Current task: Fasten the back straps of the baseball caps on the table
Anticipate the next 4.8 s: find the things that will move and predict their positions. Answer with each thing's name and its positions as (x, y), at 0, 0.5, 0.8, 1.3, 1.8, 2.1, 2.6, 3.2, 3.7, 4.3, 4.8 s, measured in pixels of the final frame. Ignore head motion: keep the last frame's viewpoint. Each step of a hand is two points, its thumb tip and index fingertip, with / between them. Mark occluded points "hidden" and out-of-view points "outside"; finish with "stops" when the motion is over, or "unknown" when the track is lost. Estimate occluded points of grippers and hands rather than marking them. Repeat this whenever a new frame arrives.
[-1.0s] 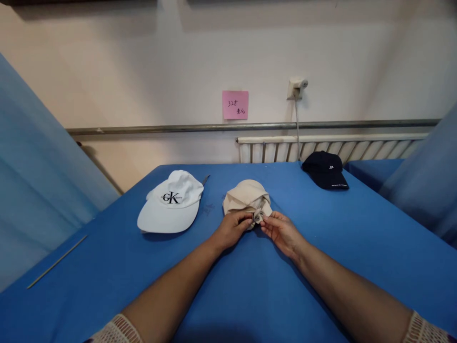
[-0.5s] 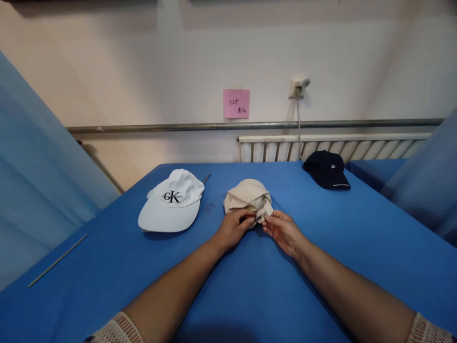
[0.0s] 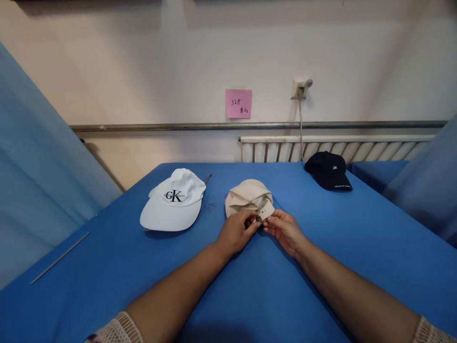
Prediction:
left hand: (259, 224)/(260, 218) (259, 227)/(259, 226) (259, 226)/(257, 226) (260, 227)/(257, 227) (260, 227)/(257, 226) (258, 227)/(257, 225) (257, 225)/(258, 219) stops
right hand: (266, 217)/(270, 216) (265, 216)/(265, 219) (265, 217)/(266, 220) (266, 215)/(267, 219) (264, 217)/(269, 211) (259, 224)/(263, 223) (257, 223)/(263, 227) (261, 221)/(267, 221) stops

